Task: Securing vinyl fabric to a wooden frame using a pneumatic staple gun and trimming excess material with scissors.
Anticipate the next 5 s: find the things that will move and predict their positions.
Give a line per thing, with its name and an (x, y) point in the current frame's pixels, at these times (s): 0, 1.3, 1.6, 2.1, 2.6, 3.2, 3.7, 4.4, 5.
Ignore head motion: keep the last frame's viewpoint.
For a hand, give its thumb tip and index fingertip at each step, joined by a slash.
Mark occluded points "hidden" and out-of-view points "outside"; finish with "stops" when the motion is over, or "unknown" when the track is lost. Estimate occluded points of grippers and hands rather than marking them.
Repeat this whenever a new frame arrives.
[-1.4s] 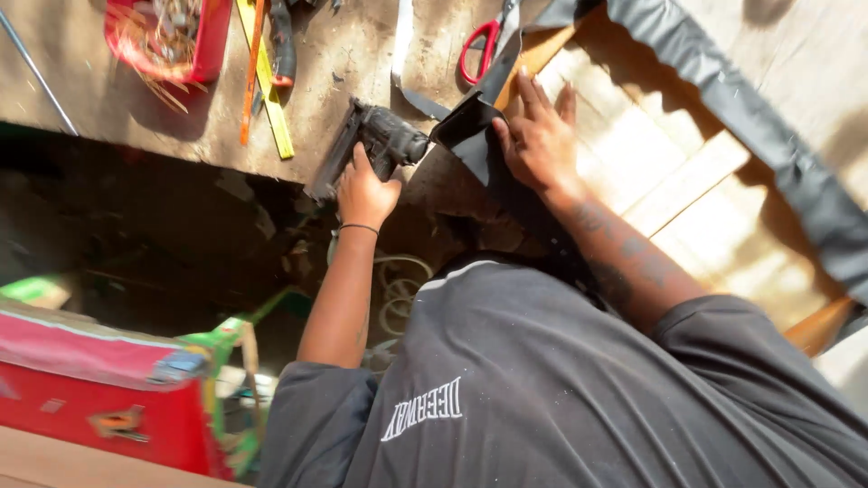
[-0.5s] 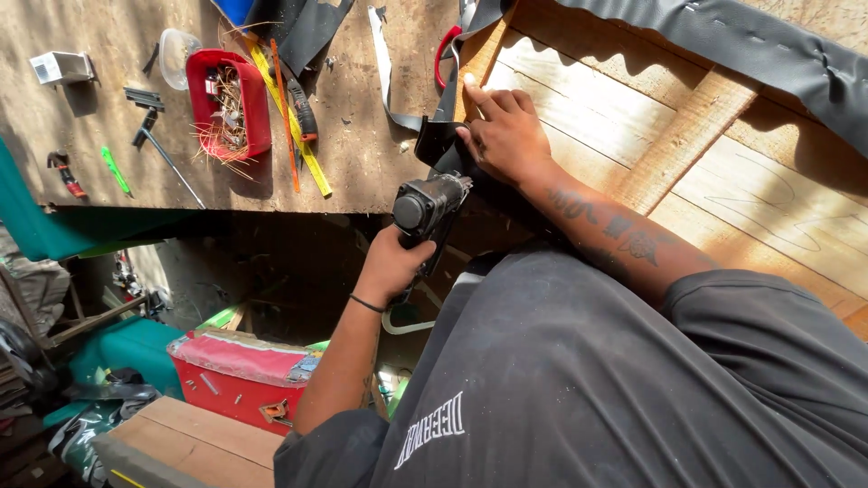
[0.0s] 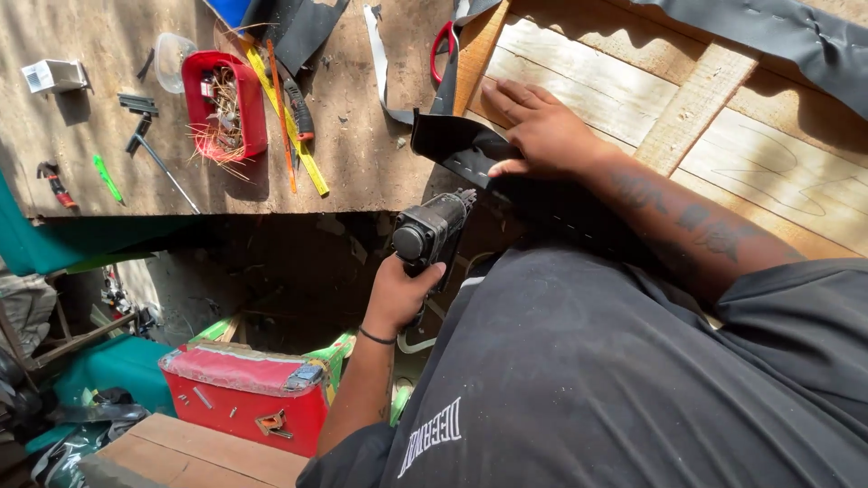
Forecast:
black pneumatic staple gun: (431, 233) (514, 237) (478, 249) (366, 154) (366, 164) (366, 164) (366, 164) (363, 156) (374, 176)
wooden seat frame with black vinyl cover: (692, 115) (680, 120) (683, 114) (657, 144) (617, 165) (614, 171) (624, 177) (647, 159) (681, 150)
left hand: (441, 266)/(438, 262) (514, 276)/(499, 282) (486, 284)/(477, 282) (395, 168)/(355, 154) (434, 136)/(433, 126) (442, 129)/(441, 105) (468, 120)/(460, 95) (400, 173)/(359, 153) (377, 203)/(361, 209)
right hand: (489, 178)/(519, 146) (485, 144)/(505, 141) (491, 148)/(513, 144) (431, 175)/(444, 127) (429, 145)/(436, 130) (467, 121)/(478, 136) (450, 142)/(468, 151) (462, 132)/(469, 144) (455, 132)/(463, 146)

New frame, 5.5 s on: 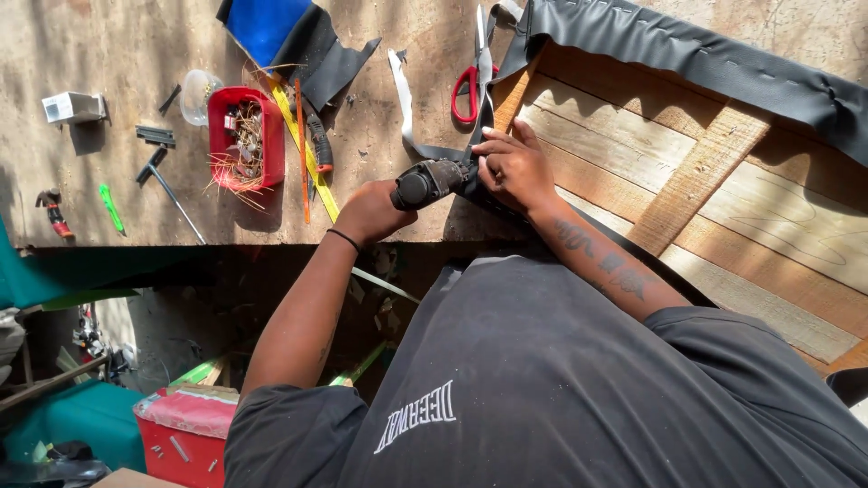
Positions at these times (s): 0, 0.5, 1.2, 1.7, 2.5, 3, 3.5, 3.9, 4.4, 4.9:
black pneumatic staple gun: (431, 183) (432, 200) (436, 209) (438, 228) (365, 182) (381, 193) stops
wooden seat frame with black vinyl cover: (698, 179) (700, 175) (697, 174) (699, 174) (666, 190) (663, 204) (560, 70) (592, 39) (581, 60) (697, 55)
left hand: (419, 210)/(404, 211) (430, 223)/(405, 244) (435, 239)/(434, 246) (438, 259)/(437, 265) (376, 212)/(354, 184) (446, 165)/(449, 141) outside (751, 137)/(745, 88) (729, 218)/(742, 181) outside/(865, 101)
right hand: (478, 159)/(486, 175) (467, 153)/(480, 160) (466, 155)/(476, 156) (466, 153)/(475, 157) (656, 131)/(654, 125) outside (833, 323)/(732, 289) outside/(847, 288) (833, 236)/(784, 263) (819, 337)/(802, 296)

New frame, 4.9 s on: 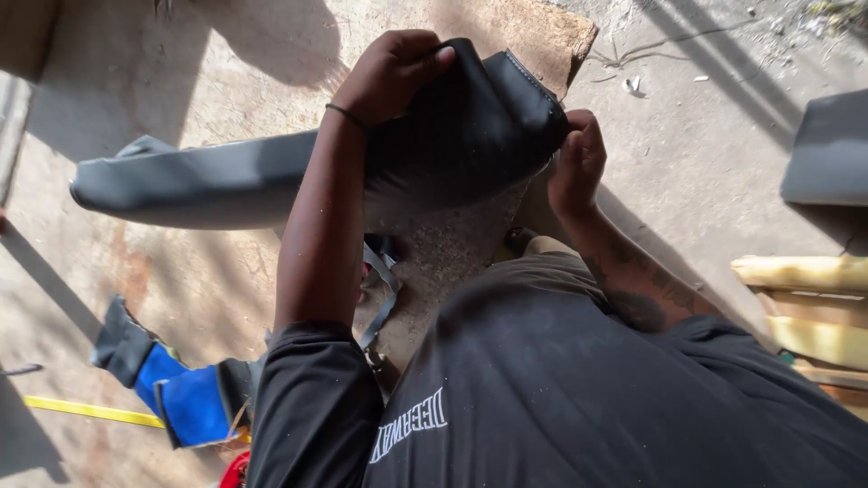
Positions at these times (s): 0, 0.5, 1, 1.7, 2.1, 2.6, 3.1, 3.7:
wooden seat frame with black vinyl cover: (325, 156) (363, 112) (346, 118) (334, 131) (334, 122) (325, 129) (323, 132) (307, 109)
left hand: (454, 55)/(420, 74) (438, 13)/(405, 29) (454, 41)/(422, 61) (441, 61)/(425, 67) (422, 73)/(402, 95) (431, 52)/(417, 64) (438, 47)/(413, 67) (437, 47)/(418, 63)
right hand: (578, 138)/(558, 132) (553, 85)/(556, 111) (570, 90)/(570, 109) (415, 82)/(420, 41) (418, 84)/(469, 77) (440, 48)/(460, 68) (459, 39)/(434, 29) (418, 10)/(426, 9)

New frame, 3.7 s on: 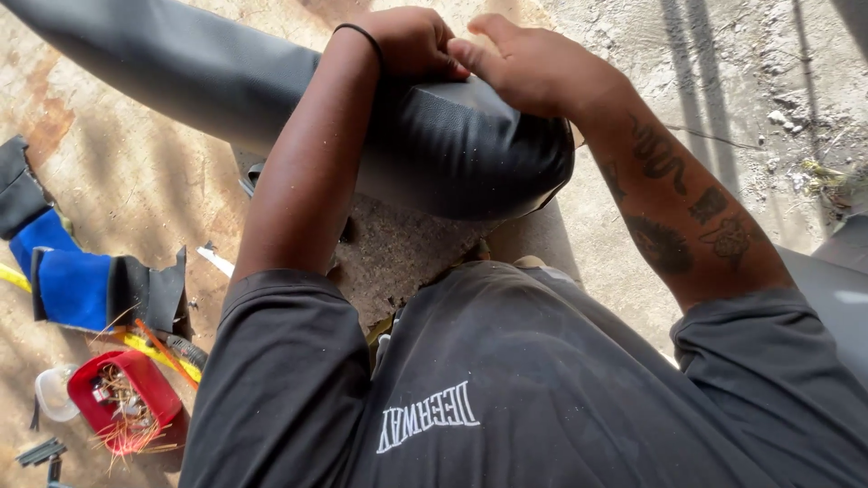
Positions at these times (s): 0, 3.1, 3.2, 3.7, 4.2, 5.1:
wooden seat frame with black vinyl cover: (298, 95) (337, 134) (332, 125) (342, 159) (319, 163) (341, 190)
right hand: (456, 56)/(468, 44) (427, 109)/(445, 112) (454, 109)/(464, 111) (415, 144)/(409, 132) (395, 168)/(394, 165) (400, 159)/(420, 185)

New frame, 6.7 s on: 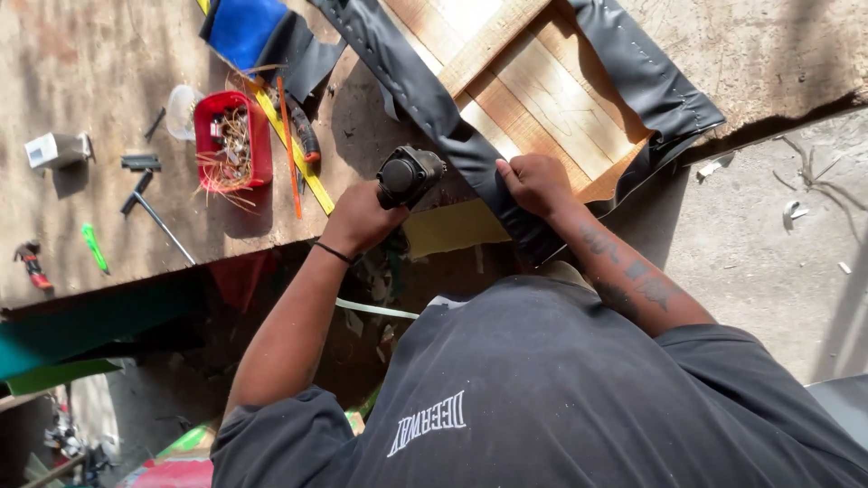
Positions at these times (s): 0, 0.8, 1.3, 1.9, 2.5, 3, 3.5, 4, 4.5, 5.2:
black pneumatic staple gun: (407, 179) (430, 185) (449, 199) (408, 234) (424, 315) (369, 293) (187, 307) (130, 369) (241, 432) (243, 418)
wooden seat frame with black vinyl cover: (515, 81) (516, 79) (521, 88) (554, 74) outside (471, 61) (263, 115) stops
left hand: (406, 203)/(393, 210) (430, 211)/(417, 217) (439, 222)/(435, 228) (412, 264)/(410, 275) (441, 326)/(443, 336) (385, 310)/(386, 316) (210, 324)/(228, 327) (148, 391)/(175, 382) (270, 421)/(282, 427) (277, 406)/(281, 407)
right hand: (497, 163)/(517, 180) (492, 165)/(506, 180) (492, 166)/(505, 180) (523, 113)/(554, 136) outside (496, 197)/(522, 139) (207, 305)/(224, 303) (183, 305)/(178, 300) (170, 162)/(172, 147) (155, 132)/(148, 133)

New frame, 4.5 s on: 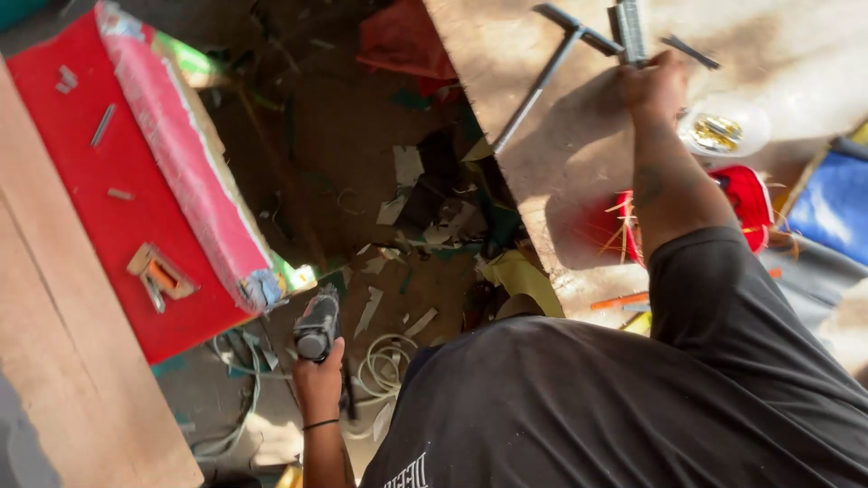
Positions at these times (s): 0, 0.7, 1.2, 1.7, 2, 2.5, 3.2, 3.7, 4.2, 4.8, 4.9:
black pneumatic staple gun: (321, 329) (344, 343) (343, 298) (413, 293) (543, 398) outside (689, 392) (741, 473) hidden hidden hidden
strip of metal staples: hidden (651, 32) (449, 282) hidden hidden hidden hidden hidden hidden hidden hidden
left hand: (340, 341)/(337, 354) (366, 356)/(357, 342) (334, 308)/(360, 290) (386, 281)/(411, 264) (498, 336)/(541, 345) outside (649, 385)/(695, 379) outside outside outside outside
right hand: (626, 63)/(649, 63) (678, 46)/(680, 39) (497, 282)/(532, 244) (482, 442)/(520, 335) (537, 471)/(570, 414) outside outside outside outside outside outside

